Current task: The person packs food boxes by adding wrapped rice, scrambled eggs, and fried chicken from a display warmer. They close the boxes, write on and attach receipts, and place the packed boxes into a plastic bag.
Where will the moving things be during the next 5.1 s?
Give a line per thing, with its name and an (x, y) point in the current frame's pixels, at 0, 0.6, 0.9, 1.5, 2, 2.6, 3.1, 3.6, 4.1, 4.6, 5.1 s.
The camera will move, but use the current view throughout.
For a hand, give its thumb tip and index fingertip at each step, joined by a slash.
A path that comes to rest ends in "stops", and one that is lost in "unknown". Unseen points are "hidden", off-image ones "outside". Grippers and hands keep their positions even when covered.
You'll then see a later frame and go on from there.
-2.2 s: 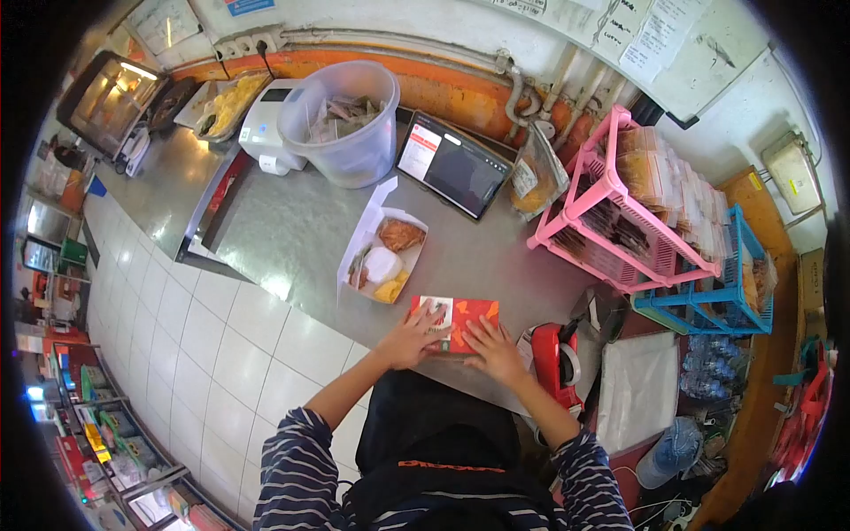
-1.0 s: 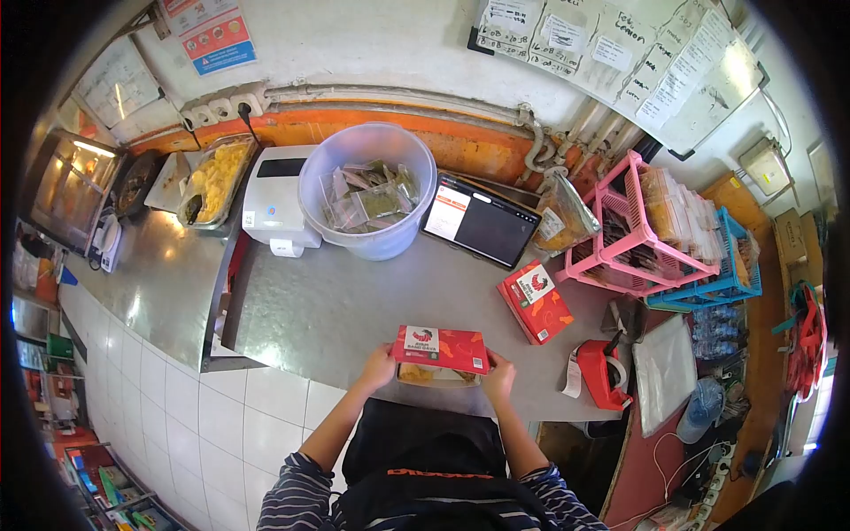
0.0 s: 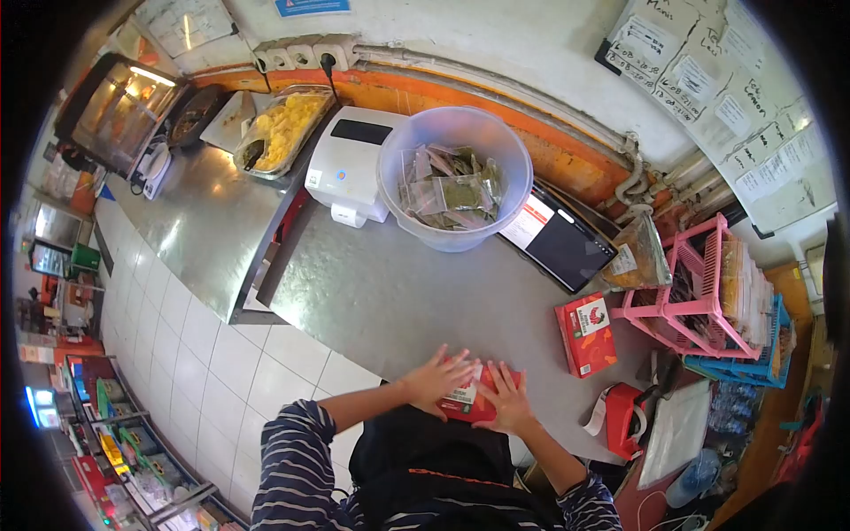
red food box: (586, 335) (586, 335) (586, 335) (586, 335) (586, 335) (586, 335) (586, 335) (586, 335) (586, 335) (586, 335) (602, 342)
red food box: (478, 394) (447, 337) (432, 329) (423, 315) (423, 315) (438, 327) (445, 329) (436, 321) (436, 321) (445, 330) (441, 328)
white printed label: (345, 215) (345, 215) (345, 215) (334, 238) (335, 243) (442, 370) (445, 358) (443, 353) (443, 353) (443, 353) hidden
white printed label: hidden hidden hidden hidden (341, 222) (341, 222) (341, 222) (340, 223) (335, 241) (495, 321) (593, 369)
left hand: (450, 413)/(477, 375) (424, 341)/(442, 329) (378, 286)/(370, 249) (327, 239)/(323, 225) (327, 244)/(330, 239) (421, 357)/(429, 342) (419, 352)/(440, 349) (332, 234)/(332, 227) (330, 239)/(330, 233) (463, 335)/(480, 323) (585, 351)/(603, 338)
right hand: (477, 420)/(477, 380) (456, 372)/(455, 343) (433, 357)/(433, 338) (341, 241)/(340, 245) (347, 237)/(343, 242) (444, 374)/(432, 377) (446, 362)/(441, 370) (346, 238)/(353, 235) (340, 245)/(340, 239) (500, 327)/(496, 327) (592, 369)/(584, 373)

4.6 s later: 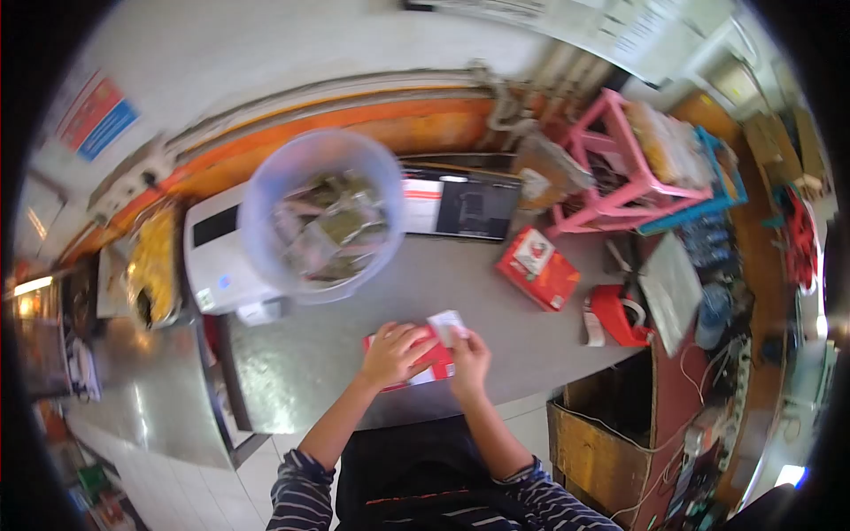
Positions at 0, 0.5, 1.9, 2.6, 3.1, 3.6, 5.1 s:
red food box: (538, 269) (557, 267) (595, 272) (552, 274) (522, 300) (504, 304) (504, 304)
clear plastic bag: hidden hidden hidden hidden (695, 283) (685, 290) (762, 299)
white printed label: (448, 327) (555, 303) (608, 283) (570, 282) (557, 288) (557, 303) (557, 303)
white paper receipt: (592, 328) (592, 328) (606, 294) (565, 294) hidden hidden hidden
left hand: (428, 358)/(435, 339) (546, 287)/(555, 265) (612, 289)/(615, 273) (576, 284)/(573, 257) (560, 315)/(566, 288) (667, 318)/(670, 306) (670, 296)/(670, 273)
right hand: (456, 328)/(452, 330) (563, 299)/(558, 306) (652, 350)/(650, 348) (570, 268)/(580, 265) (677, 275)/(675, 270) (675, 290)/(677, 291) (767, 285)/(759, 294)

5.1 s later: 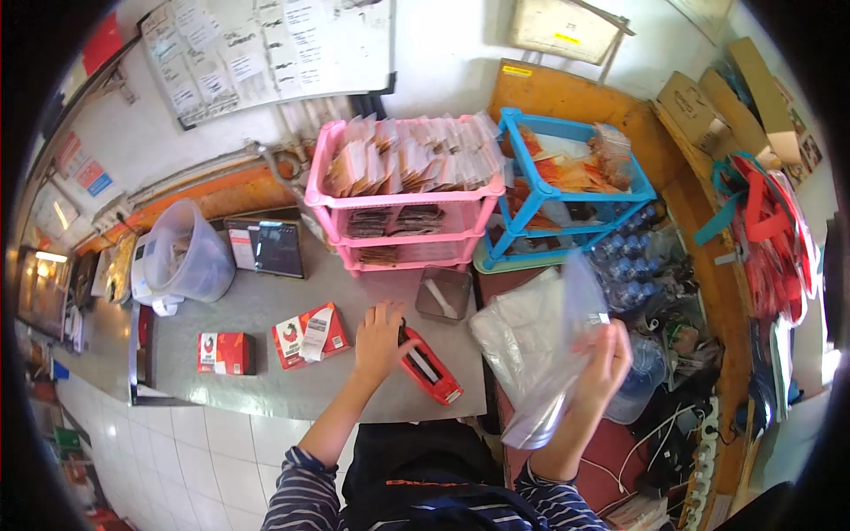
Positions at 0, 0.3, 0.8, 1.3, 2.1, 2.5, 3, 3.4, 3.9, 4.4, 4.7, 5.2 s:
red food box: (223, 353) (223, 353) (223, 353) (223, 353) (223, 353) (223, 353) (223, 353) (223, 353) (223, 353) (218, 333) (161, 315) (189, 378)
clear plastic bag: (560, 352) (568, 408) (599, 423) (534, 423) (615, 367) (589, 386) (591, 379) (505, 326) (200, 381) (171, 395) (165, 371) (172, 380)
small clear plastic packet: hidden hidden hidden hidden hidden (681, 362) (711, 366) (482, 323) (230, 369) (194, 399) (178, 368) hidden
left hand: (416, 339)/(402, 307) (483, 413)/(501, 380) (483, 387)/(539, 371) (533, 424)/(530, 419) (580, 363)/(589, 347) (574, 357)/(567, 359) (568, 339)/(567, 343) (458, 335)/(461, 318) (162, 391)/(168, 390) (147, 391)/(156, 389) (147, 360)/(158, 360) (150, 388)/(161, 389)
right hand: (610, 323)/(591, 341) (658, 346)/(636, 338) (685, 426)/(671, 427) (549, 424)/(554, 423) (680, 369)/(679, 369) (689, 361)/(689, 363) (714, 376)/(715, 372) (503, 344)/(504, 332) (222, 330)/(212, 324) (222, 350)/(209, 323) (181, 337)/(172, 289) (212, 395)/(206, 377)

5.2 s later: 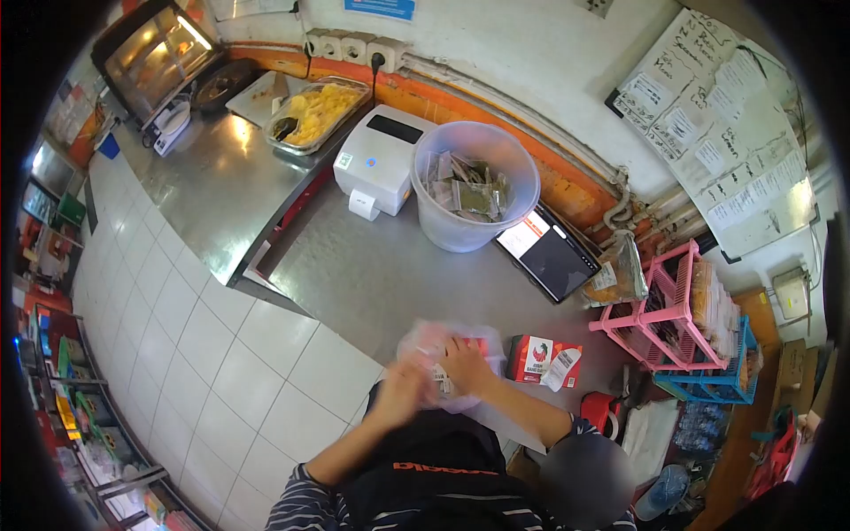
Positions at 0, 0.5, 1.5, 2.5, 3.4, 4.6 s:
red food box: (545, 362) (545, 362) (572, 331) (463, 339) (449, 347) (466, 372)
clear plastic bag: (452, 364) (467, 360) (484, 340) (481, 347) (454, 348) (472, 384)
white printed label: (562, 368) (562, 368) hidden (464, 341) hidden hidden
left hand: (421, 367)/(429, 370) (427, 368)/(433, 353) (420, 348)/(408, 307) (424, 340)/(427, 339) (440, 360)/(457, 332) (479, 374)/(488, 371)
right hand: (433, 375)/(431, 348) (492, 390)/(489, 346) (567, 360)/(586, 301) (543, 387)/(551, 368) (450, 360)/(455, 345) (479, 326)/(476, 322)

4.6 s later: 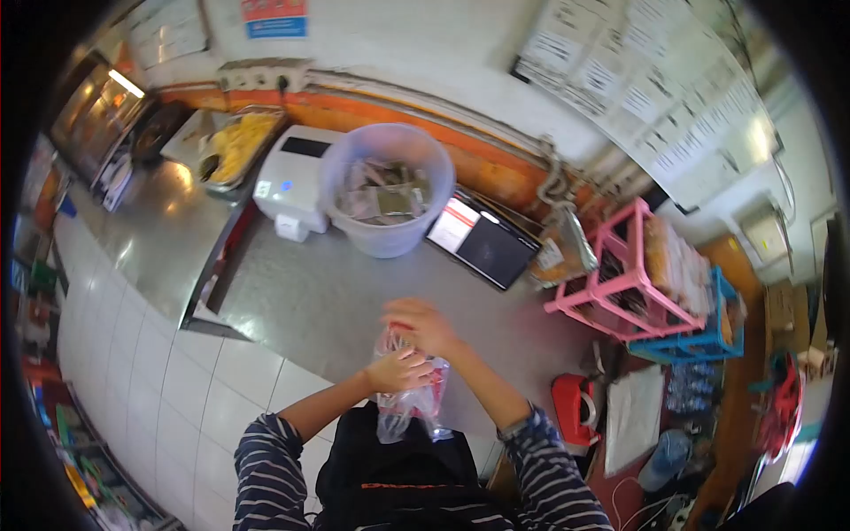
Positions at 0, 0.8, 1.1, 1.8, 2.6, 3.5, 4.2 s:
red food box: (412, 378) (474, 350) (458, 345) (399, 329) (389, 329) (388, 324) (425, 357)
clear plastic bag: (410, 392) (473, 351) (459, 347) (403, 337) (395, 336) (395, 333) (426, 356)
thin white zip tie: hidden (601, 356) (602, 366) (600, 371) (456, 263) (437, 263) (436, 376)
left hand: (418, 380)/(427, 375) (482, 350)/(465, 348) (468, 344)/(453, 343) (397, 327)/(388, 329) (393, 335)/(385, 339) (401, 330)/(388, 331) (435, 360)/(441, 352)
right hand: (406, 332)/(401, 328) (608, 369)/(610, 365) (609, 380)/(609, 375) (608, 381)/(611, 376) (470, 278)/(467, 257) (446, 273)/(447, 241) (438, 381)/(440, 377)

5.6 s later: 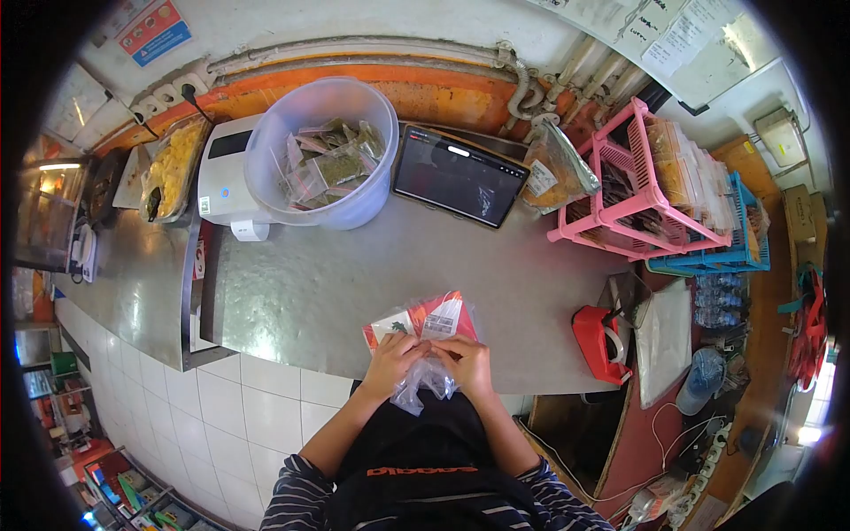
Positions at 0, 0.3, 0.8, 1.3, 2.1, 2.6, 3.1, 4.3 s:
red food box: (422, 332) (418, 332) (437, 332) (428, 330) (421, 338) (420, 328) (412, 323) outside
clear plastic bag: (424, 353) (422, 351) (437, 346) (430, 342) (426, 349) (417, 337) (406, 329) outside
white printed label: (442, 320) (441, 320) (450, 327) hidden hidden (431, 325) (419, 322) hidden
left hand: (422, 357)/(431, 342) (421, 359)/(430, 344) (434, 356)/(434, 351) (437, 362)/(427, 356) (434, 362)/(426, 359) (406, 350)/(381, 345) (401, 345)/(373, 347) outside
right hand: (438, 348)/(439, 341) (446, 341)/(449, 340) (533, 341)/(537, 333) (461, 333)/(464, 334) (441, 361)/(444, 351) (627, 358)/(637, 350) (637, 392)/(637, 388) outside

